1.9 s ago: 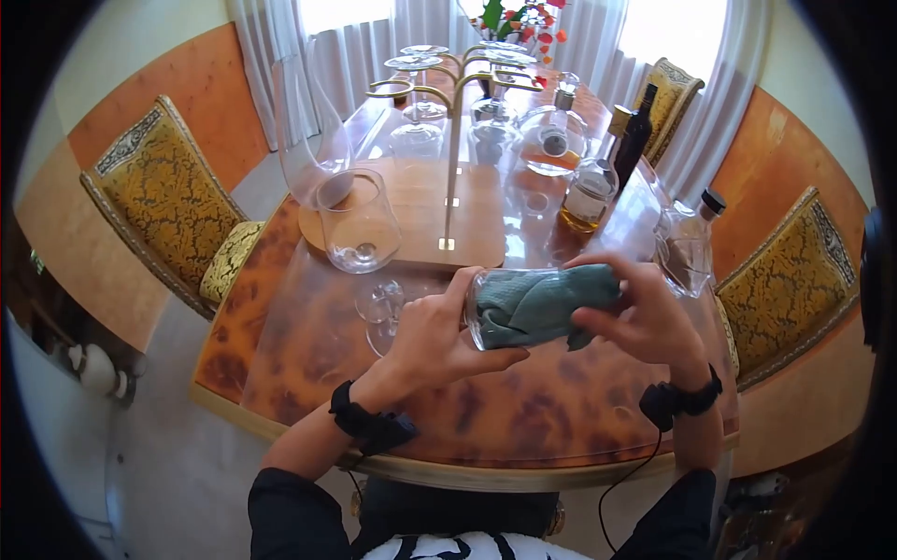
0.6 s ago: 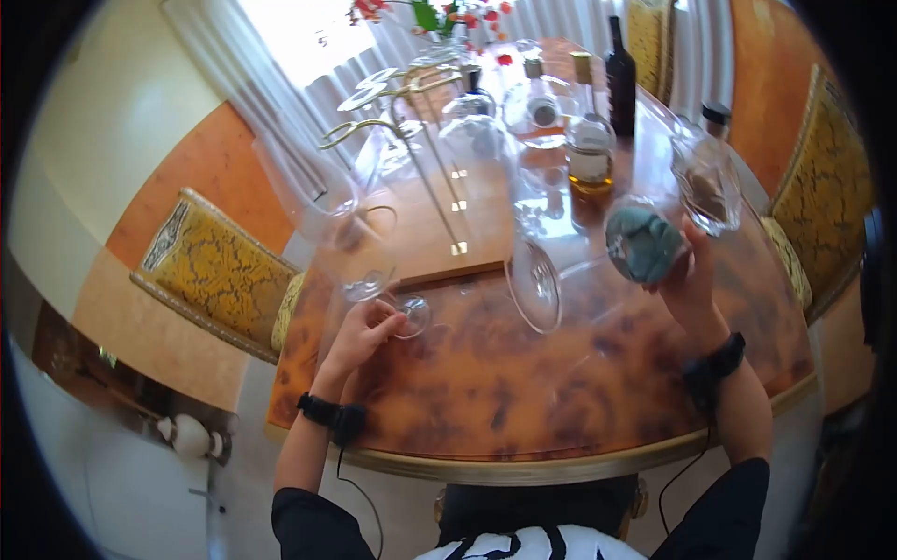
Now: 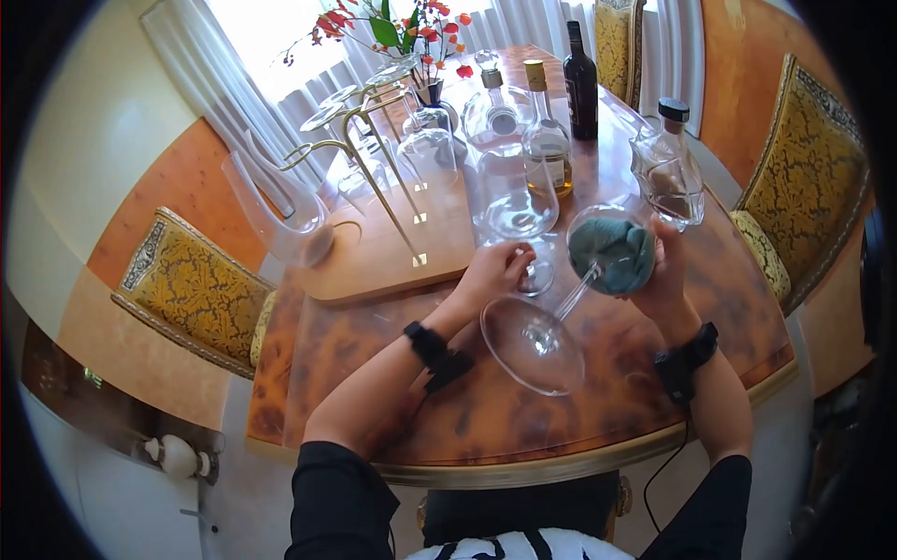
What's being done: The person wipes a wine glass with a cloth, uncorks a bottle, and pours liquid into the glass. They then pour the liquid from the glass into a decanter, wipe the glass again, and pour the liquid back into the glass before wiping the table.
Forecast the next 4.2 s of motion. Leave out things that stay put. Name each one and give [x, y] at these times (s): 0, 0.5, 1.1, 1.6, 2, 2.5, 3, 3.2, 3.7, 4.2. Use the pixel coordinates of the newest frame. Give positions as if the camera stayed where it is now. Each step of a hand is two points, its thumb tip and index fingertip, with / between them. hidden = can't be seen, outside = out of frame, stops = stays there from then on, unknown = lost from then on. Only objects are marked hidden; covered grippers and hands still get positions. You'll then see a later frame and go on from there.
clear stemmed wine glass: [591, 277] [542, 286] [444, 324] [447, 326] [455, 340] [444, 346] [454, 356] [440, 338] [451, 337] [449, 335]
clear stemmed wine glass: [520, 224] [531, 204] stops
teal cloth: [612, 255] [574, 273] [476, 326] [502, 327] [491, 346] [500, 345] [509, 357] [522, 324] [498, 336] [499, 345]
left hand: [528, 256]/[525, 259] [411, 280]/[435, 267] [372, 314]/[372, 300] [359, 327]/[376, 292] [374, 327]/[379, 315] [369, 368]/[365, 327] [376, 388]/[365, 343] [361, 364]/[350, 324] [364, 339]/[366, 315] [366, 343]/[364, 319]
right hand: [659, 210]/[605, 232] [613, 237]/[582, 272] [500, 376]/[481, 333] [521, 360]/[503, 351] [520, 374]/[490, 349] [523, 335]/[505, 334] [541, 391]/[502, 367] [546, 334]/[514, 320] [533, 356]/[490, 329] [504, 363]/[493, 342]

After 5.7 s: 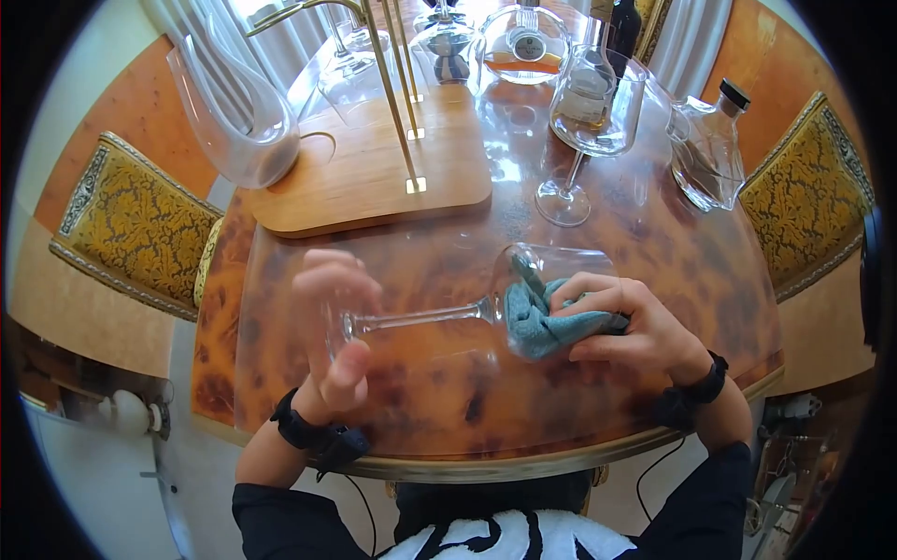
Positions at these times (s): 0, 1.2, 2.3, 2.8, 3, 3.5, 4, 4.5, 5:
clear stemmed wine glass: [491, 308] [457, 269] [523, 347] [523, 346] [538, 334] [528, 345] [518, 311] [477, 389] [431, 319]
teal cloth: [549, 316] [587, 255] [597, 322] [586, 314] [613, 296] [605, 304] [593, 310] [563, 368] [556, 307]
left hand: [357, 346]/[355, 269] [327, 304]/[308, 268] [392, 339]/[380, 298] [382, 422]/[362, 289] [411, 406]/[403, 223] [389, 358]/[372, 314] [386, 310]/[364, 264] [480, 363]/[506, 318] [379, 275]/[409, 296]
right hand: [571, 358]/[543, 322] [620, 261]/[589, 232] [588, 347]/[554, 284] [573, 331]/[560, 298] [595, 319]/[608, 268] [594, 315]/[583, 260] [583, 304]/[552, 288] [550, 376]/[535, 308] [557, 338]/[593, 265]

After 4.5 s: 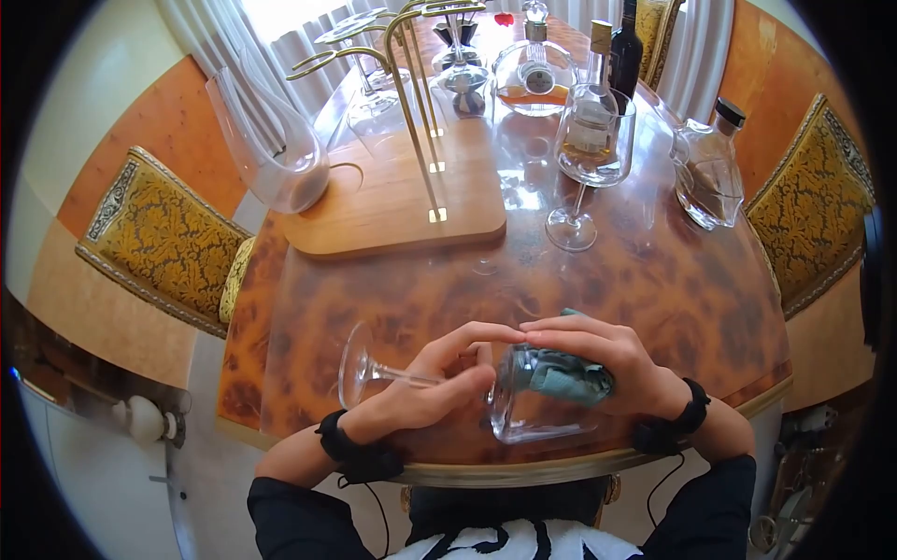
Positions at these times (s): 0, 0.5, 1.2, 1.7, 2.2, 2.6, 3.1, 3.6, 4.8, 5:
clear stemmed wine glass: [488, 391] [449, 331] [449, 334] [443, 329] [455, 339] [478, 363] [467, 347] [482, 381] [404, 309] [414, 314]
teal cloth: [563, 372] [560, 321] [533, 328] [518, 321] [501, 331] [518, 366] [526, 321] [523, 398] [564, 283] [581, 262]
left hand: [490, 367]/[514, 330] [405, 291]/[430, 311] [401, 292]/[426, 316] [396, 290]/[423, 311] [403, 307]/[435, 319] [449, 362]/[472, 355] [434, 323]/[449, 333] [459, 355]/[473, 368] [360, 271]/[379, 262] [382, 277]/[405, 269]
right hand: [553, 382]/[537, 320] [560, 348]/[592, 284] [574, 334]/[564, 315] [581, 335]/[571, 303] [563, 384]/[524, 324] [578, 417]/[526, 354] [583, 399]/[540, 300] [561, 438]/[515, 393] [610, 282]/[604, 271] [623, 299]/[610, 264]

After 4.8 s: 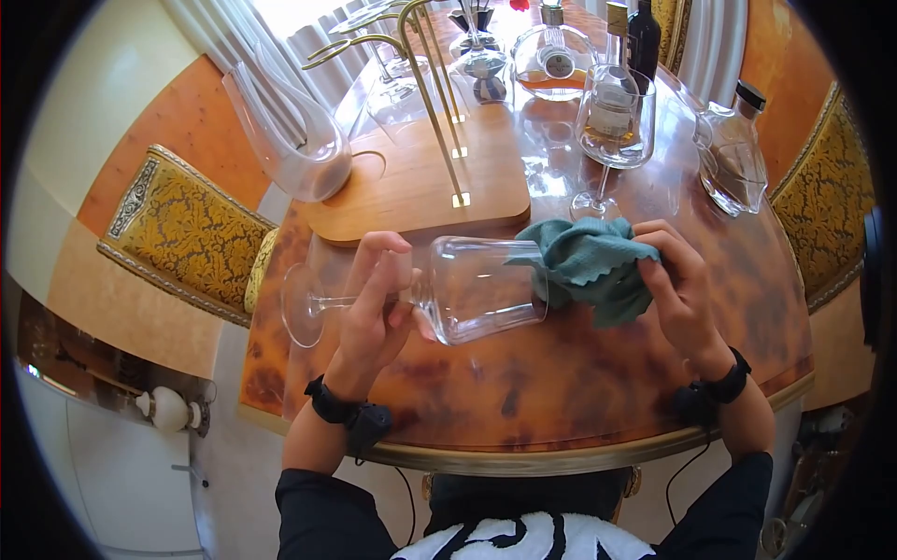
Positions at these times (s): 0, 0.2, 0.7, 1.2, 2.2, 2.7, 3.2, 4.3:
clear stemmed wine glass: [426, 293] [436, 297] [481, 353] [487, 342] [423, 310] [484, 263] [500, 288] [488, 281]
teal cloth: [589, 266] [605, 244] [545, 305] [551, 295] [461, 303] [490, 328] [528, 319] [512, 305]
left hand: [382, 254]/[401, 245] [404, 260]/[427, 252] [492, 314]/[505, 289] [477, 303]/[494, 275] [414, 277]/[428, 233] [503, 235]/[507, 232] [515, 264]/[535, 233] [494, 349]/[447, 236]
right hand: [635, 266]/[629, 254] [648, 282]/[634, 247] [570, 391]/[515, 381] [581, 311]/[544, 279] [454, 332]/[434, 269] [450, 341]/[453, 298] [498, 298]/[500, 265] [592, 222]/[506, 223]

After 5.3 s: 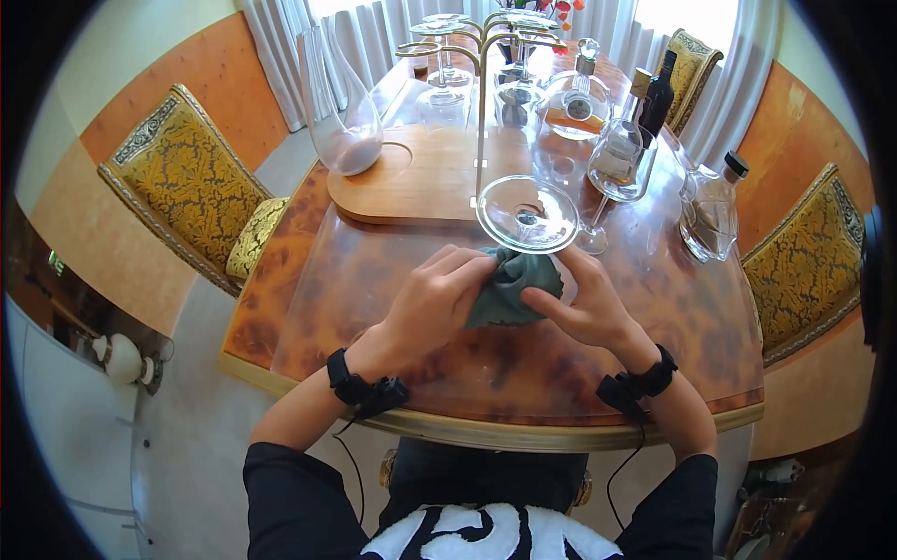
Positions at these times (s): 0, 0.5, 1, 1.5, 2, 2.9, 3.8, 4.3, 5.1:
clear stemmed wine glass: [519, 263] [515, 267] [515, 262] [516, 258] [468, 234] [486, 260] [525, 241] [494, 268] [497, 272]
teal cloth: [513, 290] [509, 295] [513, 287] [528, 283] [487, 224] [517, 263] [488, 236] [501, 253] [519, 270]
left hand: [485, 286]/[491, 261] [486, 307]/[489, 266] [511, 304]/[512, 242] [523, 280]/[520, 254] [439, 198]/[464, 201] [521, 296]/[528, 219] [446, 214]/[477, 198] [492, 249]/[495, 217] [507, 285]/[521, 255]
right hand: [529, 292]/[527, 243] [516, 306]/[512, 262] [520, 289]/[519, 261] [543, 296]/[548, 236] [538, 302]/[565, 239] [582, 313]/[513, 295] [553, 314]/[542, 254] [555, 333]/[520, 277] [568, 330]/[529, 280]

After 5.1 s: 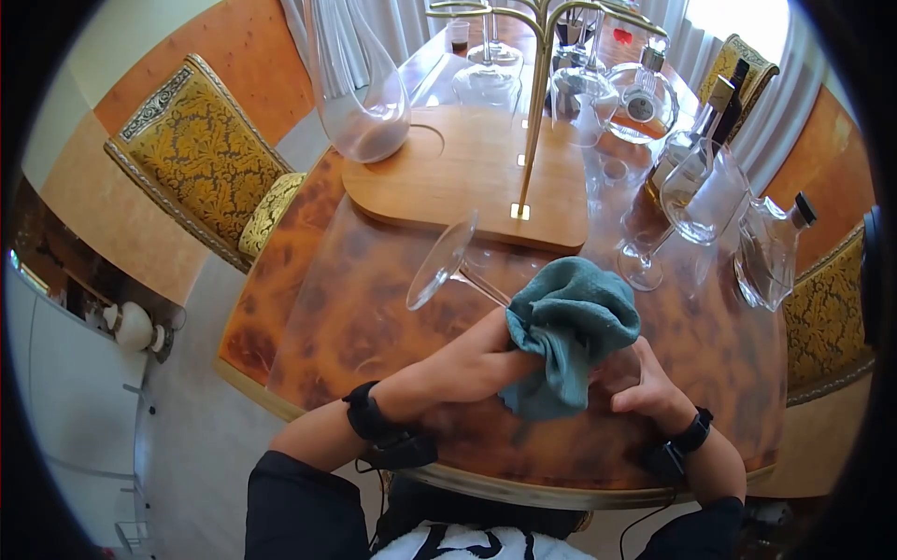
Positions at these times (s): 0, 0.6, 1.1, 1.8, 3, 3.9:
clear stemmed wine glass: [540, 322] [564, 298] [553, 314] [571, 298] [531, 354] [577, 294]
teal cloth: [569, 329] [507, 260] [514, 274] [414, 256] [431, 250] [505, 240]
left hand: [551, 348]/[574, 308] [459, 238]/[476, 198] [464, 258]/[480, 203] [439, 244]/[477, 235] [395, 271]/[470, 187] [412, 225]/[455, 184]
right hand: [614, 409]/[574, 327] [623, 376]/[590, 313] [603, 397]/[582, 318] [630, 384]/[594, 304] [599, 409]/[578, 339] [636, 363]/[601, 302]

